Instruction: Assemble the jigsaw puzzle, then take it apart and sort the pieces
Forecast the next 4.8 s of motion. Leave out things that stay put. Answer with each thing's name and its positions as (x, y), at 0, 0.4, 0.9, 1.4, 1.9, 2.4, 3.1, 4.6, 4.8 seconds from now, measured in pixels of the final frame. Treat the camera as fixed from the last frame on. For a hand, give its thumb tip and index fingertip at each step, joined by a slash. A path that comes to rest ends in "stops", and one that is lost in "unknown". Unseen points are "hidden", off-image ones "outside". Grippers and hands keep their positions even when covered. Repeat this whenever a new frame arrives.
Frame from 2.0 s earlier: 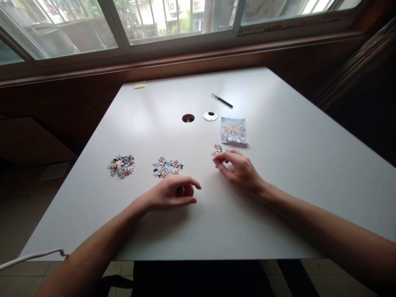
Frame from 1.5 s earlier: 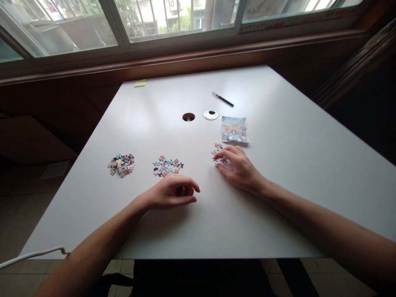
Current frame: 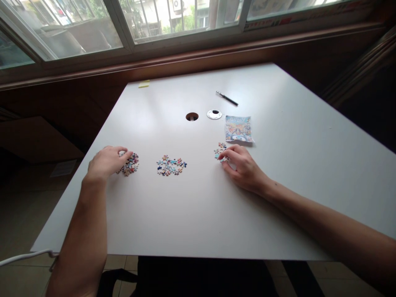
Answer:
dark blue jigsaw piece: hidden hidden hidden hidden hidden (145, 143) (205, 189) (206, 185) (207, 182)
multicolored jigsaw piece: hidden hidden hidden hidden hidden (145, 150) (200, 194) (202, 188) (204, 187)
right hand: (225, 163)/(219, 161) (225, 163)/(219, 161) (225, 163)/(219, 161) (225, 164)/(219, 161) (224, 164)/(219, 162) (223, 164)/(219, 162) (209, 188)/(209, 190) (213, 182)/(218, 187) (214, 179)/(218, 184)

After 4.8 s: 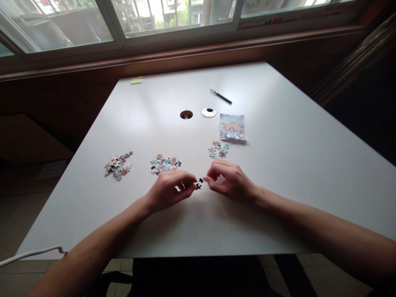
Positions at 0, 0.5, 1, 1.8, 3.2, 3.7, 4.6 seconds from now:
dark blue jigsaw piece: (202, 180) (202, 178) (208, 161) (218, 152) (213, 157) stops
multicolored jigsaw piece: (198, 186) (186, 191) (189, 178) (211, 171) (194, 177) (210, 188) (192, 177)
left hand: (193, 186)/(194, 186) (183, 189)/(190, 188) (187, 174)/(189, 177) (185, 171)/(197, 166) (189, 180)/(196, 177) (199, 190)/(206, 184) (190, 177)/(197, 178)
right hand: (209, 177)/(213, 182) (209, 175)/(210, 179) (214, 160)/(216, 163) (225, 150)/(222, 154) (218, 153)/(217, 159) stops

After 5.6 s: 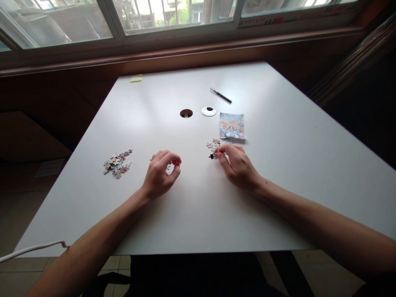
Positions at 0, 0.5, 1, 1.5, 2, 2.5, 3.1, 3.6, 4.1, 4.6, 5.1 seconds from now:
blue patterned jigsaw piece: hidden hidden hidden hidden (130, 146) (178, 163) (166, 149) (167, 156) (165, 157) hidden hidden
left hand: (177, 165)/(180, 166) (191, 183)/(202, 177) (151, 151)/(152, 151) (121, 144)/(123, 144) (131, 149)/(131, 149) (172, 165)/(169, 154) (163, 151)/(164, 150) (163, 156)/(170, 156) (160, 155)/(168, 157) (129, 152)/(130, 145) (124, 151)/(123, 154)
right hand: (220, 155)/(218, 156) (209, 173)/(209, 174) (213, 170)/(210, 169) stops

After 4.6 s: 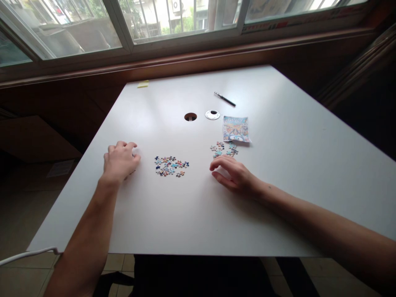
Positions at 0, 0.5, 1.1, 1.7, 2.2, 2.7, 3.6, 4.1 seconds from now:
dark jigsaw piece: hidden hidden hidden (130, 149) (231, 207) (231, 207) (219, 161) hidden
left hand: (136, 154)/(137, 148) (131, 153)/(130, 156) (126, 161)/(125, 160) (132, 148)/(131, 145) (191, 173)/(188, 167) (191, 173)/(191, 170) (190, 173)/(193, 168) (195, 176)/(196, 174)
right hand: (215, 174)/(213, 172) (216, 174)/(213, 173) (216, 174)/(213, 173) (215, 174)/(213, 172) (213, 177)/(211, 176) (222, 191)/(221, 189) (221, 159)/(223, 161) (208, 181)/(208, 177)

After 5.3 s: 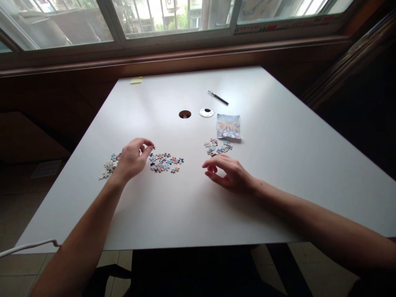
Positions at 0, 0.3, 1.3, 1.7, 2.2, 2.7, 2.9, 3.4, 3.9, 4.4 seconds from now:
small blue jigsaw piece: hidden hidden (178, 162) (158, 148) (163, 148) hidden hidden hidden hidden hidden
left hand: (154, 149)/(155, 148) (147, 161)/(146, 161) (173, 163)/(175, 163) (158, 148)/(159, 149) (161, 147)/(162, 147) (177, 169)/(177, 151) (176, 172)/(182, 157) (162, 161)/(167, 147) (125, 154)/(126, 154) (146, 145)/(144, 140)

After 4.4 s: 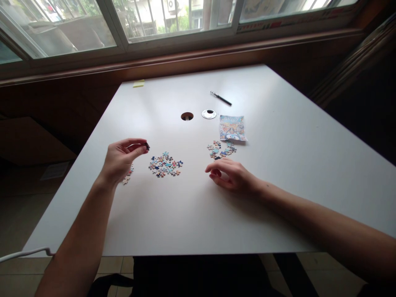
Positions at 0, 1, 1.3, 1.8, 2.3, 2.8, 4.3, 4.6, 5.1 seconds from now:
dark purple jigsaw piece: (147, 147) (200, 185) (214, 160) (219, 164) (222, 159) (221, 160) (217, 159) stops
left hand: (148, 149)/(146, 143) (193, 187)/(199, 189) (188, 182)/(193, 183) (186, 181)/(191, 183) (185, 181)/(191, 183) (186, 181)/(191, 183) (122, 160)/(123, 158) stops
right hand: (214, 175)/(209, 175) (210, 193)/(200, 190) (219, 163)/(215, 161) (224, 163)/(218, 160) (227, 159)/(225, 153) (227, 159)/(223, 159) (224, 160)/(221, 158) stops

